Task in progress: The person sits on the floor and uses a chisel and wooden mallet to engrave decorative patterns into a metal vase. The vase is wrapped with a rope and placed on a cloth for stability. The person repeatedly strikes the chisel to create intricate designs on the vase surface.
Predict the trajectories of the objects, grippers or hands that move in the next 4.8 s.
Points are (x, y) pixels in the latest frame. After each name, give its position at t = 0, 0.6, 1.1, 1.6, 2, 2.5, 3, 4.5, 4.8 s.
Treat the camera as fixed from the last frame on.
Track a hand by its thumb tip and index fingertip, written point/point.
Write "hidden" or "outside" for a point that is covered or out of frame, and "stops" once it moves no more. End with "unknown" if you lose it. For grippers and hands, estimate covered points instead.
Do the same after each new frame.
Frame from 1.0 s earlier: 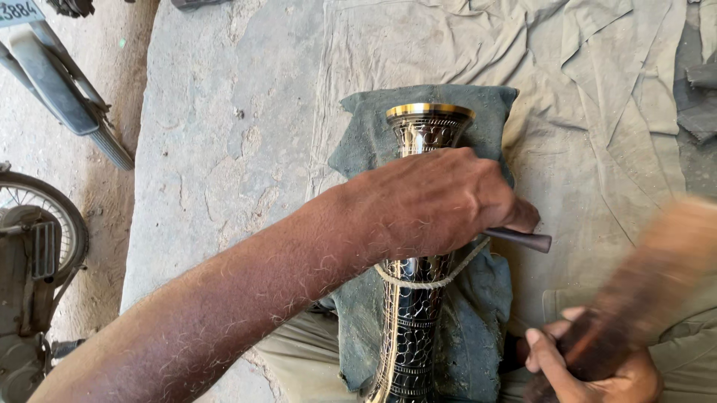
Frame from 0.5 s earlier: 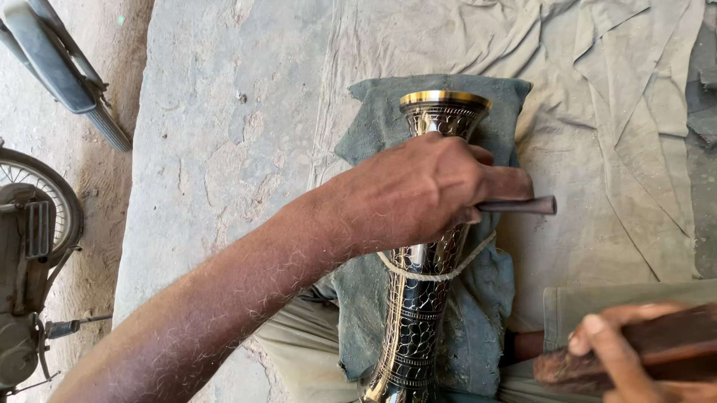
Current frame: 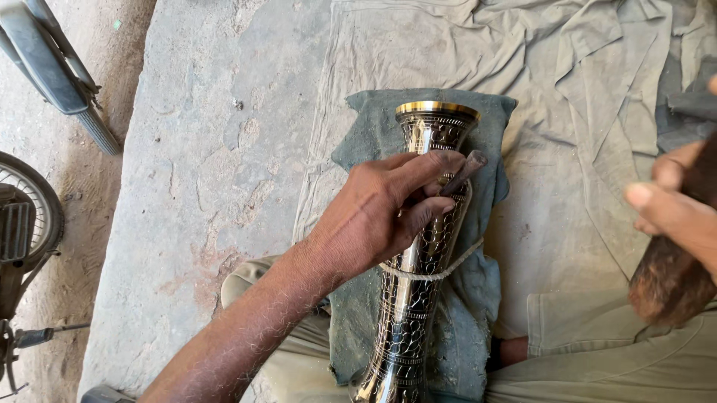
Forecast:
metal chisel: (456, 179) (415, 191) (484, 190) (487, 202) (500, 230) (503, 251) (469, 181) (469, 190) (474, 189)
wooden mallet stick: (686, 241) (552, 161) (676, 248) (590, 258) (595, 288) (550, 299) (641, 308) (650, 347) (596, 218)
left hand: (456, 204)/(462, 156) (430, 204)/(407, 168) (468, 211)/(489, 172) (469, 210)/(492, 182) (500, 201)/(526, 216) (515, 218)/(518, 236) (467, 206)/(484, 165) (460, 212)/(482, 170) (460, 212)/(484, 167)
right hand: (615, 217)/(615, 196) (623, 187)/(595, 120) (601, 302)/(605, 260) (575, 333)/(592, 306) (521, 352)/(539, 327) (501, 346)/(521, 332) (586, 320)/(604, 297) (606, 282)/(632, 282) (594, 292)/(609, 290)

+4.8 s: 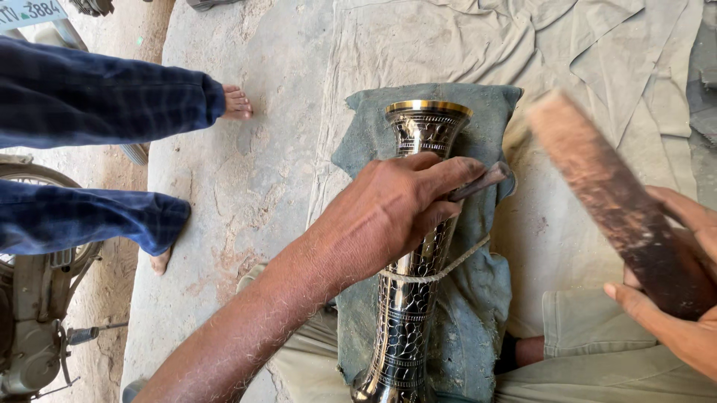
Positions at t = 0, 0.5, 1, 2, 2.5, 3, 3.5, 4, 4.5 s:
metal chisel: (468, 187) (464, 190) (474, 196) (392, 332) (410, 359) (400, 162) (455, 168) (474, 172) (456, 169)
wooden mallet stick: (618, 207) (606, 205) (699, 196) hidden hidden outside outside (684, 105) outside
left hand: (455, 210)/(478, 164) (456, 211)/(472, 166) (463, 216)/(491, 168) (429, 330)/(436, 308) (452, 350)/(460, 328) (408, 190)/(402, 177) (452, 192)/(462, 148) (454, 196)/(473, 156) (449, 195)/(457, 150)
right hand: (617, 286)/(635, 285) (632, 258)/(635, 255) (641, 288)/(668, 296) unknown

